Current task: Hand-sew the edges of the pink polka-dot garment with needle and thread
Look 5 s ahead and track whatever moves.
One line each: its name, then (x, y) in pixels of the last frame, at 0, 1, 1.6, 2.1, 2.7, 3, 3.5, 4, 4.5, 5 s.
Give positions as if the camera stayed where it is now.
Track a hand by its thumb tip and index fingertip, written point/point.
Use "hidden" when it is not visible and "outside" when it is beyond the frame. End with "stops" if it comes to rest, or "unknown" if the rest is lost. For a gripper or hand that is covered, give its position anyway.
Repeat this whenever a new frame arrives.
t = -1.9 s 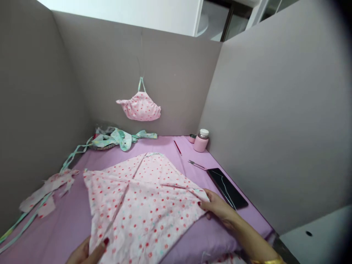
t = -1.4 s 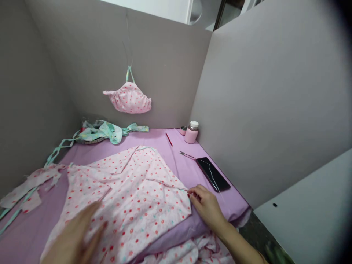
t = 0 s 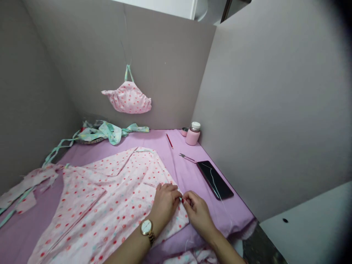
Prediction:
pink polka-dot garment: (113, 202) (110, 213) (111, 215) (111, 216) (109, 216) (108, 218) (108, 216) (110, 217) (107, 218) (105, 218)
left hand: (179, 198)/(184, 199) (177, 197)/(182, 196) (175, 220)/(176, 217) (177, 226)/(178, 226) (158, 244)/(162, 230) (159, 244)/(160, 244) (149, 238)/(153, 249) (171, 256)/outside (129, 239)/(132, 250) (154, 238)/(156, 229)
right hand: (186, 200)/(184, 204) (227, 229)/(227, 237) (185, 205)/(182, 207) (183, 227)/(180, 233) (161, 239)/(165, 240) (156, 240)/(157, 248) (159, 252)/(147, 255) outside (163, 261)/(151, 248) (163, 244)/(176, 247)

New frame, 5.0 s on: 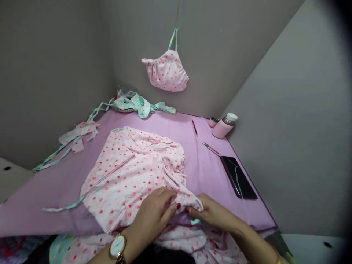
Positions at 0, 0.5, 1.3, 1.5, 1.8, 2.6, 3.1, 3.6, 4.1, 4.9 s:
left hand: (176, 205)/(178, 198) (174, 207)/(180, 217) (177, 214)/(183, 220) (179, 215)/(183, 223) (178, 214)/(182, 222) (184, 222)/(185, 231) (187, 228)/(185, 231) (173, 212)/(174, 220) (168, 210)/(168, 215) (164, 217)/(167, 223)
right hand: (184, 212)/(196, 219) (201, 218)/(190, 207) (185, 212)/(184, 211) (187, 213)/(183, 210) (184, 211)/(175, 203) (180, 210)/(174, 211) (181, 215)/(179, 217) (178, 206)/(176, 197) (174, 209)/(171, 212) (171, 212)/(172, 220)

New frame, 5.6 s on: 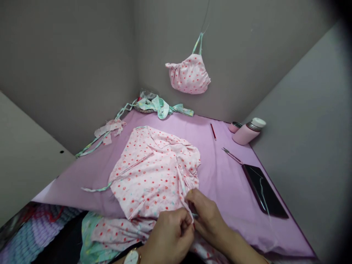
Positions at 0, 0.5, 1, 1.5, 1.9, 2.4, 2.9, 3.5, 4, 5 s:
pink polka-dot garment: (157, 172) (157, 171) (156, 171) (158, 175) (158, 174) (160, 155) (160, 160) (159, 162) (159, 162) (156, 161)
left hand: (188, 226)/(192, 235) (181, 212)/(185, 216) (181, 210)/(184, 216) (153, 193)/(154, 193) (144, 211)/(139, 218) (138, 164)/(138, 168) (169, 207)/(170, 212) (166, 204)/(170, 206) (165, 205)/(170, 211) unknown
right hand: (190, 212)/(184, 206) (179, 204)/(181, 209) (177, 207)/(176, 206) (180, 211)/(179, 209) (178, 213)/(180, 212) (179, 195)/(172, 194) (170, 196)/(166, 194) (170, 197)/(167, 195) (170, 197)/(167, 194) (165, 196)/(167, 193)

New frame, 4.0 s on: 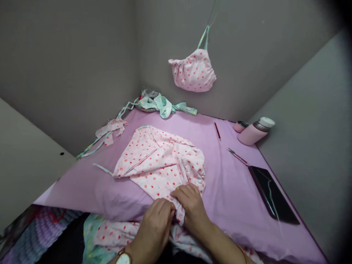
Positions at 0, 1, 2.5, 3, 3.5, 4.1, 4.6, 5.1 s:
pink polka-dot garment: (163, 164) (160, 163) hidden (165, 164) (167, 165) (167, 169) stops
red pencil: (218, 131) (218, 131) (218, 128) (202, 210) (204, 225) (199, 227) hidden hidden
right hand: (175, 201)/(171, 198) (169, 200)/(172, 196) (217, 130)/(220, 130) (224, 211)/(219, 215) (230, 237)/(215, 231) (206, 232)/(195, 229) (197, 225)/(190, 228) unknown

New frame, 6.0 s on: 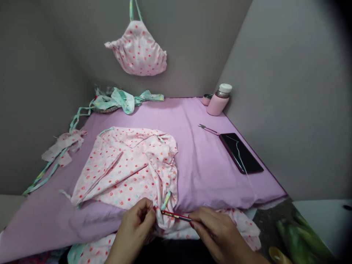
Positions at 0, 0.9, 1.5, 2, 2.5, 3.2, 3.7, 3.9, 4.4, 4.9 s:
pink polka-dot garment: (132, 167) (136, 168) (138, 173) (135, 172) (134, 173) (132, 172) (134, 172) stops
left hand: (155, 206)/(153, 216) (155, 206)/(159, 212) (137, 209)/(144, 206) (113, 196)/(111, 198) (119, 199)/(110, 202) (116, 193)/(113, 192) (124, 192)/(126, 182) (122, 191)/(126, 180) (126, 192)/(128, 179) (137, 193)/(134, 176)
right hand: (195, 221)/(188, 225) (177, 211)/(177, 218) (175, 212)/(174, 218) stops

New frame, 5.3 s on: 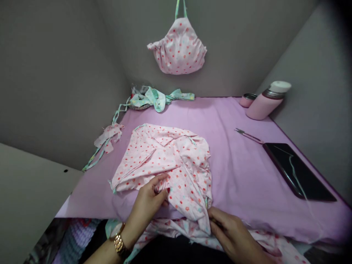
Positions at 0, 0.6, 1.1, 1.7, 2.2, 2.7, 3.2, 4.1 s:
red pencil: hidden hidden hidden hidden (244, 169) (235, 156) stops
left hand: (169, 189)/(167, 177) (172, 197)/(172, 178) (173, 200)/(176, 184) (171, 195)/(173, 191) (169, 191)/(169, 186) (171, 191)/(167, 186) (169, 203)/(166, 198) (165, 194)/(159, 188)
right hand: (210, 221)/(207, 230) (210, 221)/(207, 229) (210, 222)/(207, 230) (209, 221)/(209, 230) (268, 177)/(266, 183) (203, 223)/(203, 220) (219, 208)/(220, 219) (220, 210)/(222, 221)

